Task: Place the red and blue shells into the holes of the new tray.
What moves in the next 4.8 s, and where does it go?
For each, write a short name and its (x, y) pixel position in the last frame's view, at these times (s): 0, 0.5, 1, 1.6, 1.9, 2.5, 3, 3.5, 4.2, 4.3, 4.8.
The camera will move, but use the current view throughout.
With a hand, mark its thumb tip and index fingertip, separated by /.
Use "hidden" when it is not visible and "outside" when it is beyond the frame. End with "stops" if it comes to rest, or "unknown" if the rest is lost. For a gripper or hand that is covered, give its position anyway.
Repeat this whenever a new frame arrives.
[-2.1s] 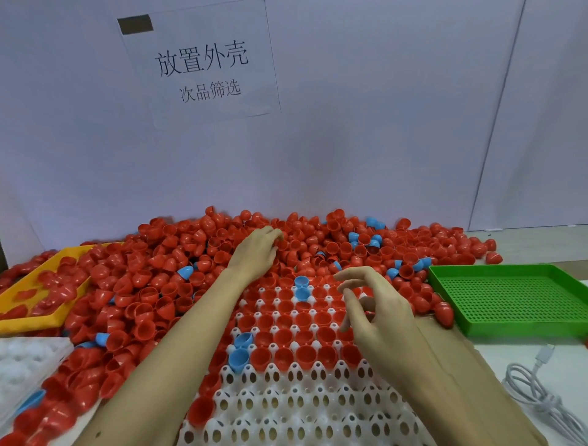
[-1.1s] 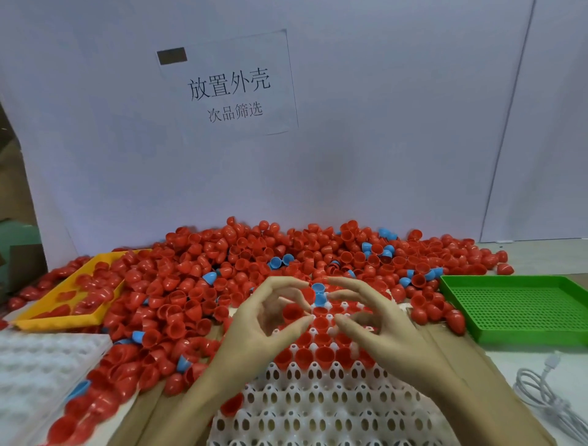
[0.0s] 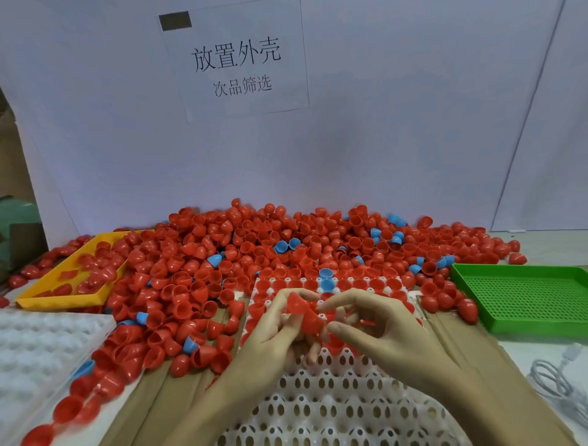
red hinged shell: (306, 314) (308, 315) (269, 347) (264, 379) stops
red hinged shell: hidden hidden hidden hidden hidden hidden hidden hidden (327, 310) (326, 316) (312, 312)
red half shell: hidden hidden hidden hidden hidden hidden hidden hidden (324, 298) (323, 304) (341, 294)
left hand: (308, 305)/(322, 298) (314, 309)/(312, 298) (271, 346)/(272, 337) (270, 379)/(270, 370) (224, 300)/(233, 300) (206, 304)/(222, 293) (212, 284)/(216, 274) (228, 264)/(231, 256) (325, 291)/(334, 287) (325, 295)/(331, 290) (307, 297)/(312, 294)
right hand: (330, 327)/(322, 313) (325, 329)/(321, 327) (345, 304)/(333, 296) (351, 304)/(338, 296) (355, 301)/(340, 295) (352, 301)/(339, 297) (352, 300)/(339, 295) (354, 300)/(341, 296) (337, 307)/(328, 277) (332, 314)/(323, 290) (348, 297)/(336, 284)

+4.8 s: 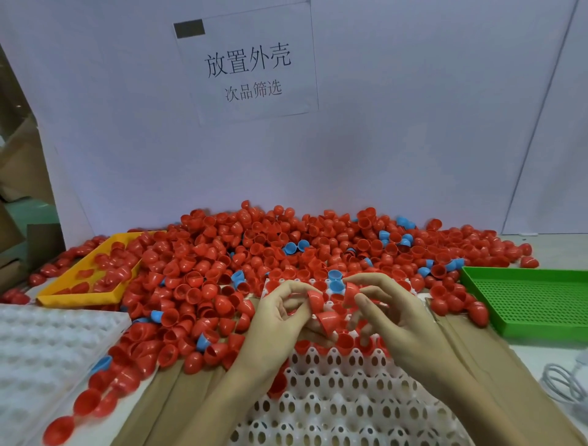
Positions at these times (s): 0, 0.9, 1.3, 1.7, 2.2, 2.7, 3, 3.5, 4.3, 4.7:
red hinged shell: (322, 312) (258, 286) (305, 298) (312, 297) (334, 309) (332, 309) (320, 308) (326, 331) (301, 376) (301, 376)
left hand: (317, 297)/(322, 294) (251, 284)/(262, 279) (293, 292)/(305, 288) (320, 315)/(305, 296) (344, 336)/(324, 314) (329, 319)/(325, 293) (333, 319)/(318, 293) (312, 295)/(305, 289) (293, 309)/(289, 310) (293, 310)/(292, 310)
right hand: (358, 297)/(346, 284) (274, 285)/(267, 261) (314, 310)/(305, 301) (338, 310)/(327, 281) (333, 315)/(330, 302) (344, 311)/(351, 285) (352, 301)/(352, 286) (331, 329)/(332, 327) (295, 374)/(295, 365) (365, 293)/(362, 298)

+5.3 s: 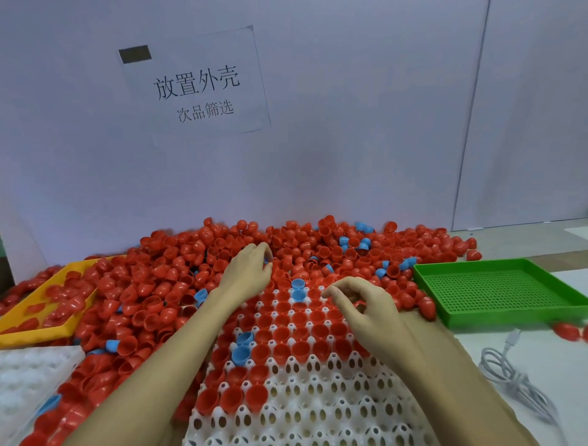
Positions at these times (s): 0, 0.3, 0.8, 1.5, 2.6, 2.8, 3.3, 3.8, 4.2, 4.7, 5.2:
red hinged shell: hidden (276, 266) (262, 261) (295, 273) (313, 300) (302, 316) (296, 329) (292, 331) (299, 338) (279, 361) (279, 386)
left hand: (267, 261)/(271, 256) (268, 274)/(277, 261) (262, 267)/(264, 250) (296, 279)/(297, 256) (200, 307)/(212, 285) (287, 331)/(279, 303) (288, 336)/(281, 323) (275, 324)/(286, 320) (279, 327)/(283, 317) (277, 360)/(276, 354) (282, 378)/(278, 374)
right hand: (332, 290)/(324, 296) (335, 286)/(327, 294) (342, 285)/(332, 292) (321, 298)/(330, 256) (311, 307)/(304, 291) (300, 324)/(290, 302) (293, 331)/(283, 313) (301, 310)/(284, 327) (300, 328)/(276, 324) (307, 311)/(295, 302) (313, 305)/(300, 299)

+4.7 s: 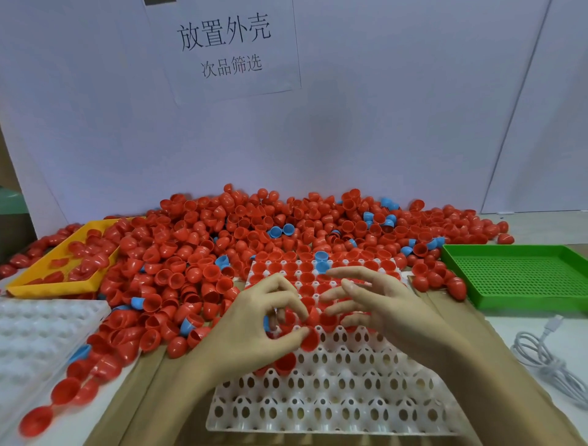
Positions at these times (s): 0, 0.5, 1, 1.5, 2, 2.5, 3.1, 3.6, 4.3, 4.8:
red hinged shell: (311, 329) (309, 353) stops
red hinged shell: hidden hidden hidden hidden (249, 258) (316, 297) (309, 297) (303, 296) (306, 299) (330, 350)
left hand: (309, 329)/(308, 323) (313, 346)/(308, 342) (291, 309)/(289, 309) (205, 285)/(205, 280) (240, 267)/(239, 262) (313, 305)/(303, 294) (318, 309)/(306, 279) (302, 299)/(297, 279) (305, 304)/(304, 297) (361, 368)/(336, 361)
right hand: (341, 283)/(326, 273) (347, 277)/(332, 270) (348, 276)/(331, 272) (348, 277)/(330, 274) (345, 279)/(329, 275) (316, 308)/(311, 291) (325, 293)/(315, 277) (324, 300)/(319, 292) (327, 301)/(323, 303) (351, 279)/(339, 278)

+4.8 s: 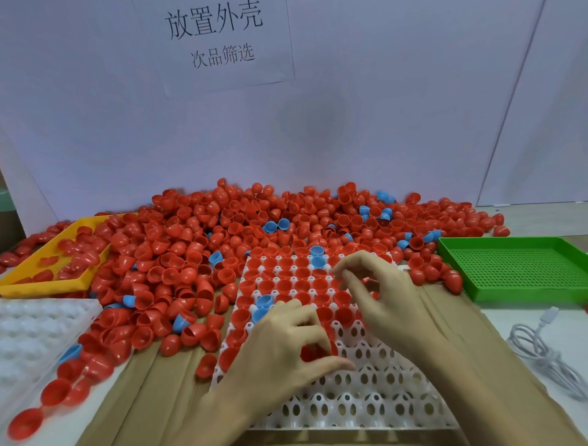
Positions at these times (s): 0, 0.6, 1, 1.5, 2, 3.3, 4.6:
left hand: (357, 364)/(332, 357) (340, 347)/(329, 353) (239, 279)/(237, 282) (214, 280)/(218, 265) (214, 246)/(224, 228) (297, 265)/(316, 287) (309, 284)/(311, 266)
right hand: (347, 274)/(335, 273) (351, 271)/(340, 272) (358, 270)/(345, 270) (355, 270)/(344, 272) (352, 273)/(341, 274) (332, 284)/(325, 267) (329, 292)/(314, 278)

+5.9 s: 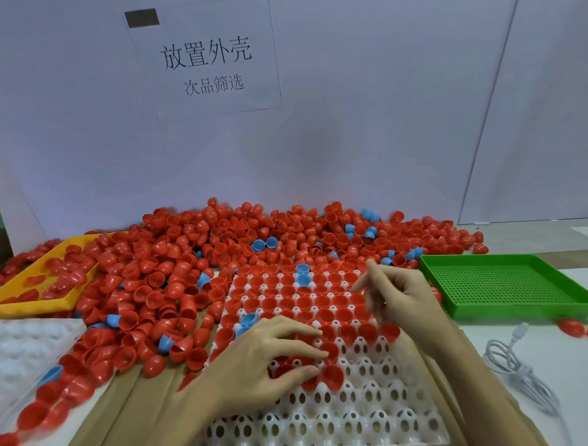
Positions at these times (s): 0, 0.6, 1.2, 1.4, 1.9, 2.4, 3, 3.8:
blue hinged shell: (266, 244) (266, 244) (269, 243) (286, 236) (307, 311) (311, 313) (340, 319) (355, 365)
left hand: (319, 368)/(331, 349) (266, 251)/(269, 251) (262, 241)/(264, 239) (282, 241)/(283, 237) (307, 319)/(309, 311) (306, 324)/(303, 300) (306, 320)/(304, 302) (310, 345)/(311, 332)
right hand: (368, 263)/(356, 293) (355, 273)/(348, 306) (359, 268)/(352, 299) (358, 269)/(347, 286) (316, 303)/(304, 289) (323, 292)/(314, 311) (342, 319)/(342, 317) (343, 305)/(347, 322)

